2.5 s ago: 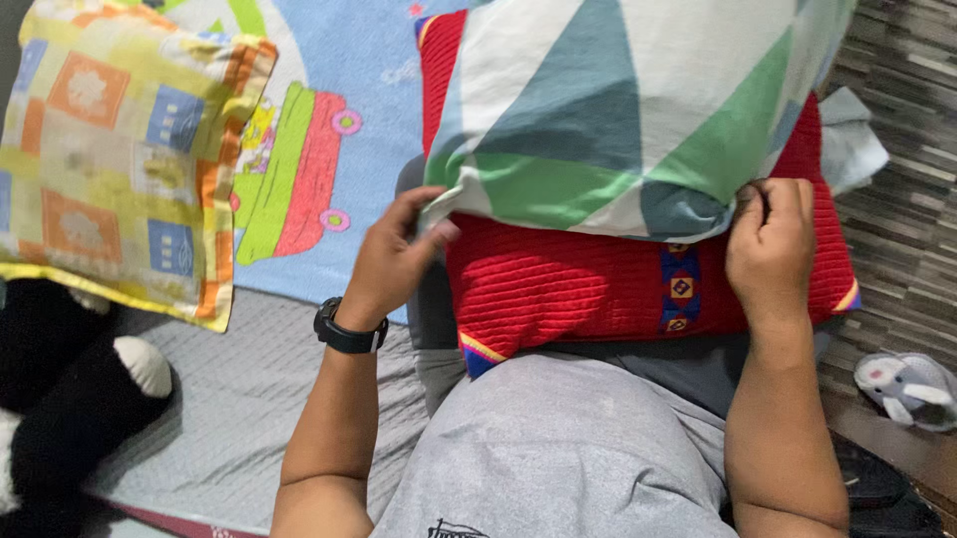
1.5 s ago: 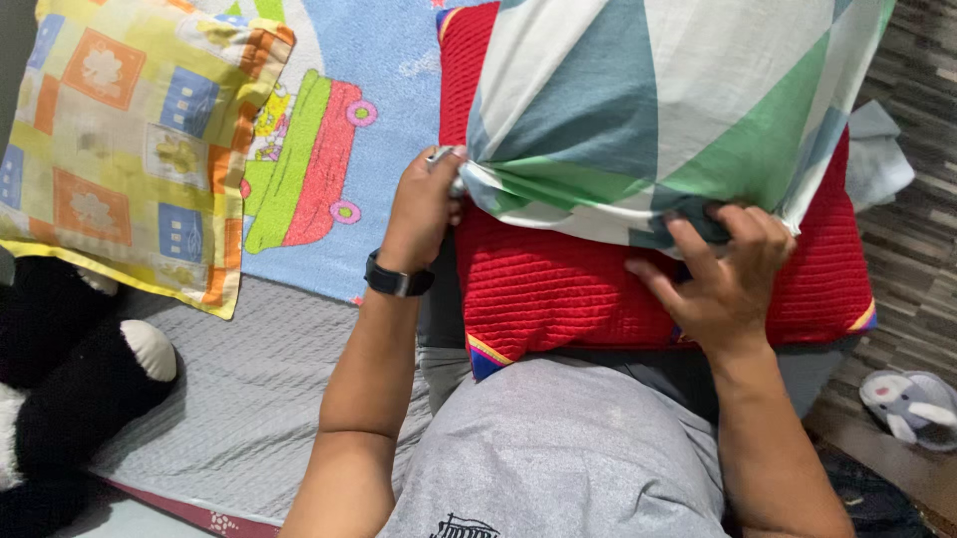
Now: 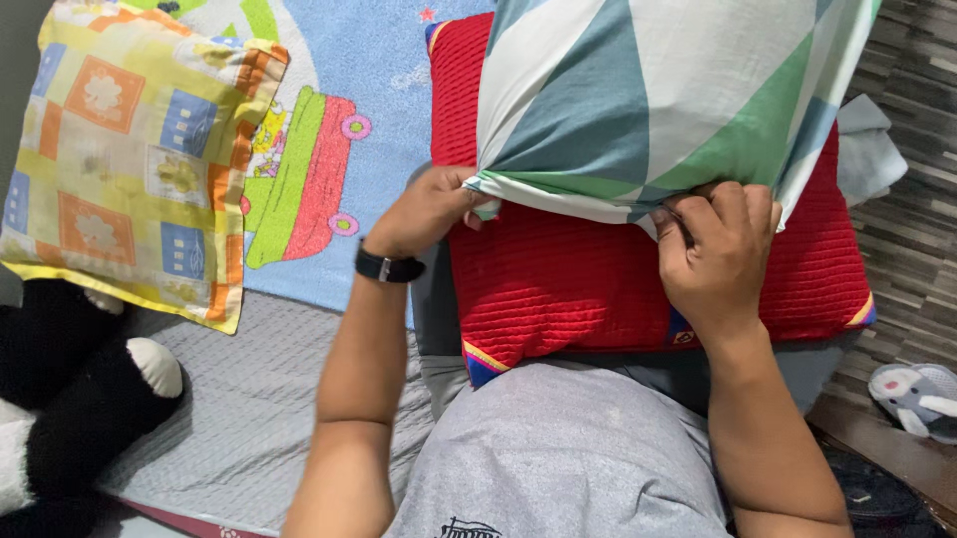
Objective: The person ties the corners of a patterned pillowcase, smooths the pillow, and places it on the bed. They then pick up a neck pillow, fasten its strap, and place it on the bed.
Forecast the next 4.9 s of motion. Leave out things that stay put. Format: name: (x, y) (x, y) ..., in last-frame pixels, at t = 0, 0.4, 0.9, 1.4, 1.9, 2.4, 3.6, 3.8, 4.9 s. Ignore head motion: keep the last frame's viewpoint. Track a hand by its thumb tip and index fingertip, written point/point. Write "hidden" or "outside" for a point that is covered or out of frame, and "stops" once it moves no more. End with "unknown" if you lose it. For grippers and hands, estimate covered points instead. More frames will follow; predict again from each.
green and white triangle-patterned pillow: (665, 82) (668, 87) (666, 98) (677, 106) (665, 102) (693, 96) (669, 98) (682, 98) (676, 80)
left hand: (490, 190)/(503, 200) (482, 183)/(499, 194) (483, 194)/(498, 206) (462, 215)/(469, 226) (515, 178)/(514, 164) (530, 213)/(545, 185) (502, 242)/(509, 255) (499, 218)/(533, 195) (529, 154)/(503, 137)
right hand: (657, 215)/(670, 224) (657, 209)/(674, 221) (580, 252)/(588, 246) (507, 229)/(490, 219) (531, 251)/(541, 256) (571, 192)/(581, 189) (498, 203)/(495, 219) (533, 230)/(550, 230) (576, 168)/(591, 184)

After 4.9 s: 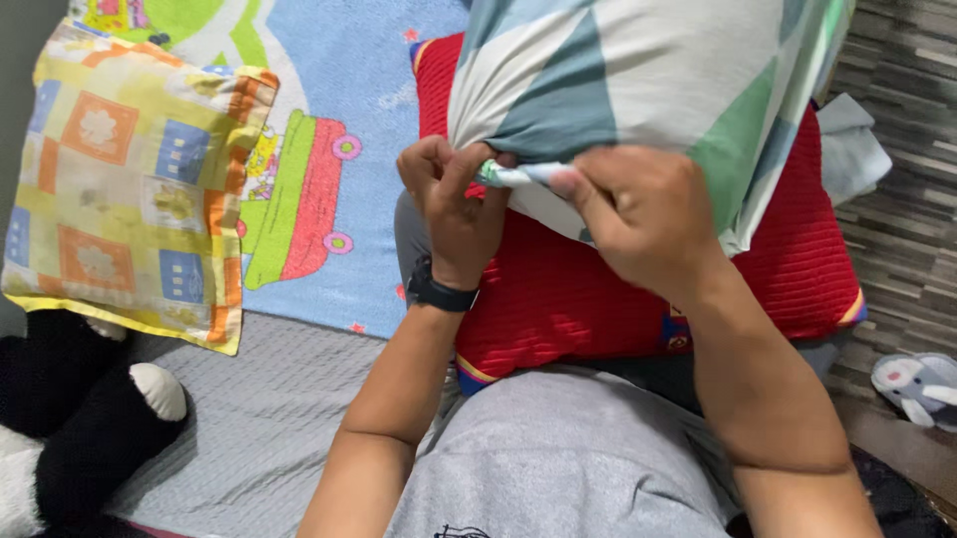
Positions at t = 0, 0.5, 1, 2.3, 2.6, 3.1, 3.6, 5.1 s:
green and white triangle-patterned pillow: (643, 90) (644, 88) (656, 95) (648, 110) (646, 106) (631, 99) stops
left hand: (513, 165)/(487, 150) (510, 171)/(492, 157) (512, 202)/(516, 184) (495, 170)/(485, 158) (487, 158)/(475, 162) (443, 153)/(453, 141) (485, 176)/(470, 160) (472, 197)/(443, 157)
right hand: (553, 177)/(569, 190) (531, 107)/(546, 121) (484, 117)/(516, 118) (501, 208)/(505, 210) (500, 195)/(504, 187) (484, 177)/(485, 172) (487, 156)/(500, 163) (492, 169)/(499, 148)

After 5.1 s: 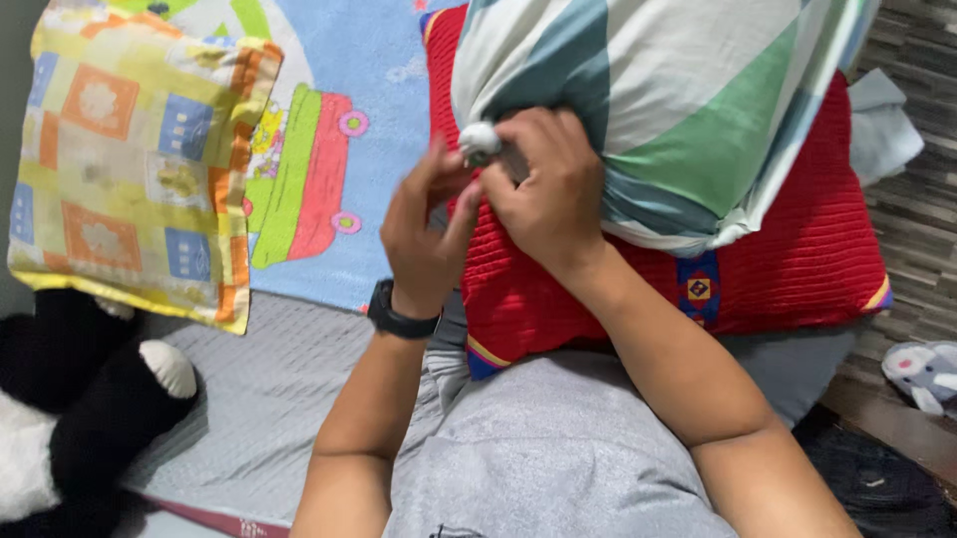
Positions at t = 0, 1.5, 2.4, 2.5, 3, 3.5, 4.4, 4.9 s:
green and white triangle-patterned pillow: (652, 90) (645, 100) (642, 101) (639, 100) (636, 100) (636, 100) (640, 92) (626, 99)
left hand: (474, 191)/(443, 149) (461, 159)/(445, 151) (464, 156)/(456, 150) (463, 158)/(455, 154) (463, 157)/(455, 154) (466, 155)/(459, 151) (488, 185)/(456, 127) (492, 180)/(474, 146)
right hand: (494, 162)/(502, 140) (485, 172)/(476, 152) (478, 160)/(471, 140) (474, 162)/(472, 144) (480, 141)/(482, 143) (472, 145)/(482, 144) (617, 199)/(613, 194) (702, 249)/(726, 227)

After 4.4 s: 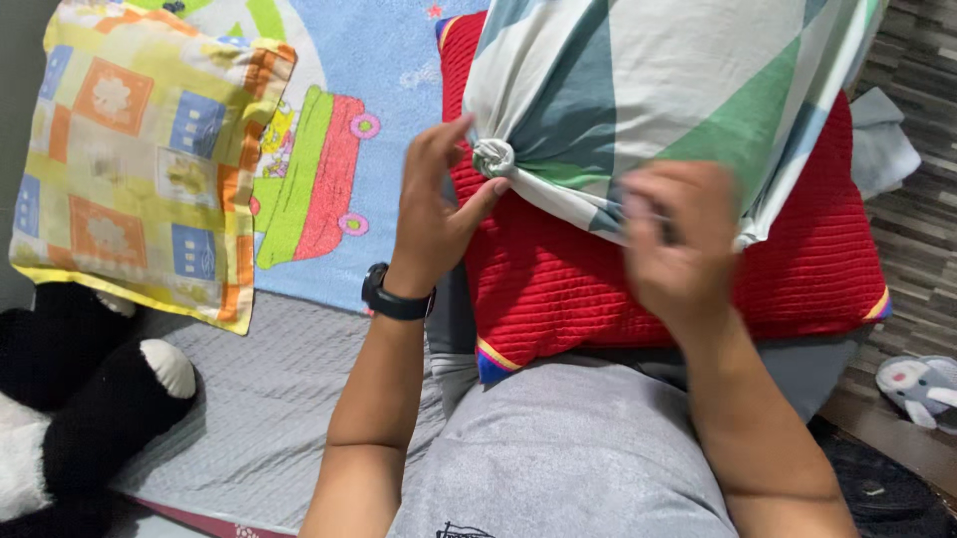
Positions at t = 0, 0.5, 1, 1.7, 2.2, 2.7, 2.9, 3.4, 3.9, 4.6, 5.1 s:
green and white triangle-patterned pillow: (661, 90) (644, 97) (645, 84) (664, 74) (655, 70) (634, 71) (629, 74) (625, 86) (619, 94) stops
left hand: (502, 182)/(471, 122) (506, 176)/(490, 141) (728, 296)/(795, 235) (762, 251)/(780, 212) (739, 243)/(757, 210) (669, 241)/(710, 212) (657, 245)/(693, 222) (645, 265)/(693, 248) (626, 258)/(657, 249) (633, 247)/(674, 257) (635, 245)/(667, 252)
right hand: (636, 198)/(633, 193) (713, 250)/(738, 229) (760, 274)/(765, 279) (789, 270)/(800, 282) (770, 239)/(763, 244) (650, 277)/(642, 282) (636, 268)/(628, 262) (746, 247)/(736, 242) (617, 219)/(582, 198) (628, 230)/(593, 212) (647, 224)/(640, 226)

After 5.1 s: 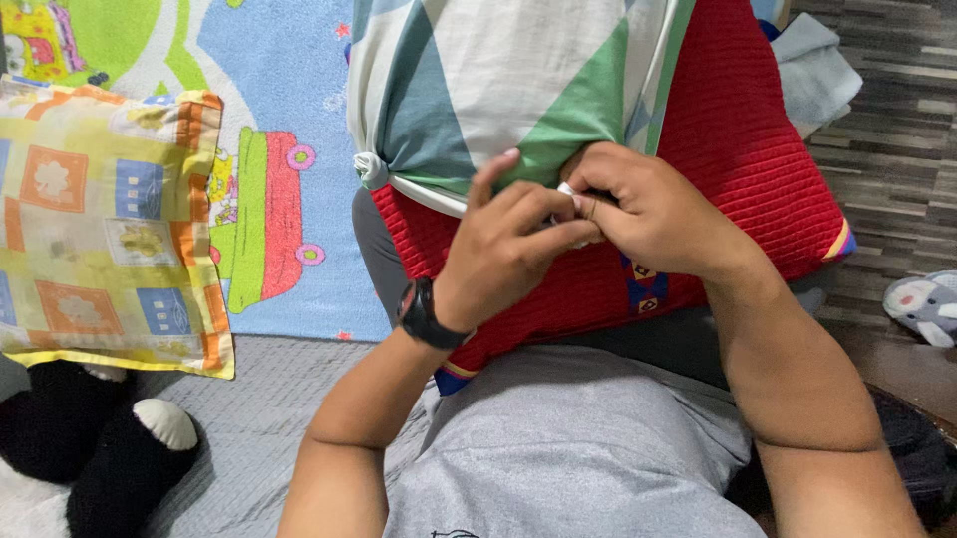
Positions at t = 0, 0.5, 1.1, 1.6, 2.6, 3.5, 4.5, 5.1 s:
green and white triangle-patterned pillow: (511, 75) (513, 69) (530, 41) (558, 36) (545, 13) (558, 5) outside outside
left hand: (564, 227)/(593, 229) (592, 265)/(569, 178) (641, 177)/(669, 100) (657, 152)/(653, 148) (632, 235)/(666, 153) (621, 199)/(631, 136) (665, 173)/(676, 142) (629, 160)/(679, 144)
right hand: (574, 203)/(569, 207) (584, 177)/(588, 174) (735, 186)/(739, 157) (668, 153)/(682, 109) (687, 213)/(678, 209) (673, 140)/(652, 151) (697, 164)/(702, 153) (643, 225)/(657, 217)

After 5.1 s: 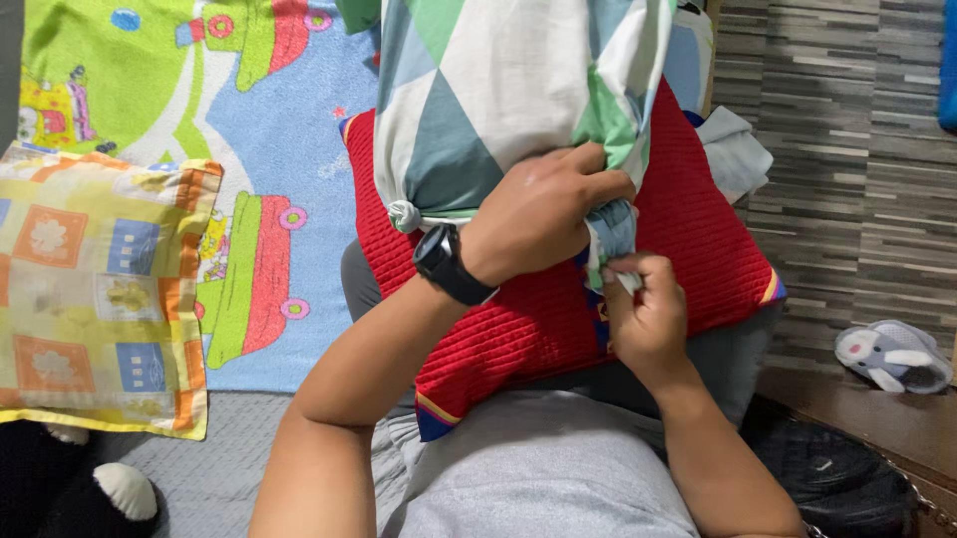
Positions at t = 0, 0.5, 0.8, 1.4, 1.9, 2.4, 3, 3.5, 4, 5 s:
green and white triangle-patterned pillow: (517, 82) (514, 82) (510, 72) outside outside outside outside outside outside outside
left hand: (585, 215)/(625, 201) (585, 221)/(618, 189) (573, 230)/(607, 197) (581, 227)/(567, 226) (577, 243)/(572, 244) (559, 240)/(583, 247) (545, 203)/(545, 180) (534, 195)/(544, 165) (518, 176)/(509, 146) (535, 199)/(536, 155)
right hand: (605, 271)/(617, 264) (541, 271)/(543, 271) (535, 272)/(529, 264) (522, 158)/(499, 170) (547, 227)/(514, 217) (559, 226)/(510, 203) (564, 177)/(548, 169) (549, 156)/(542, 161) (539, 172)/(539, 167) (543, 202)/(554, 201)

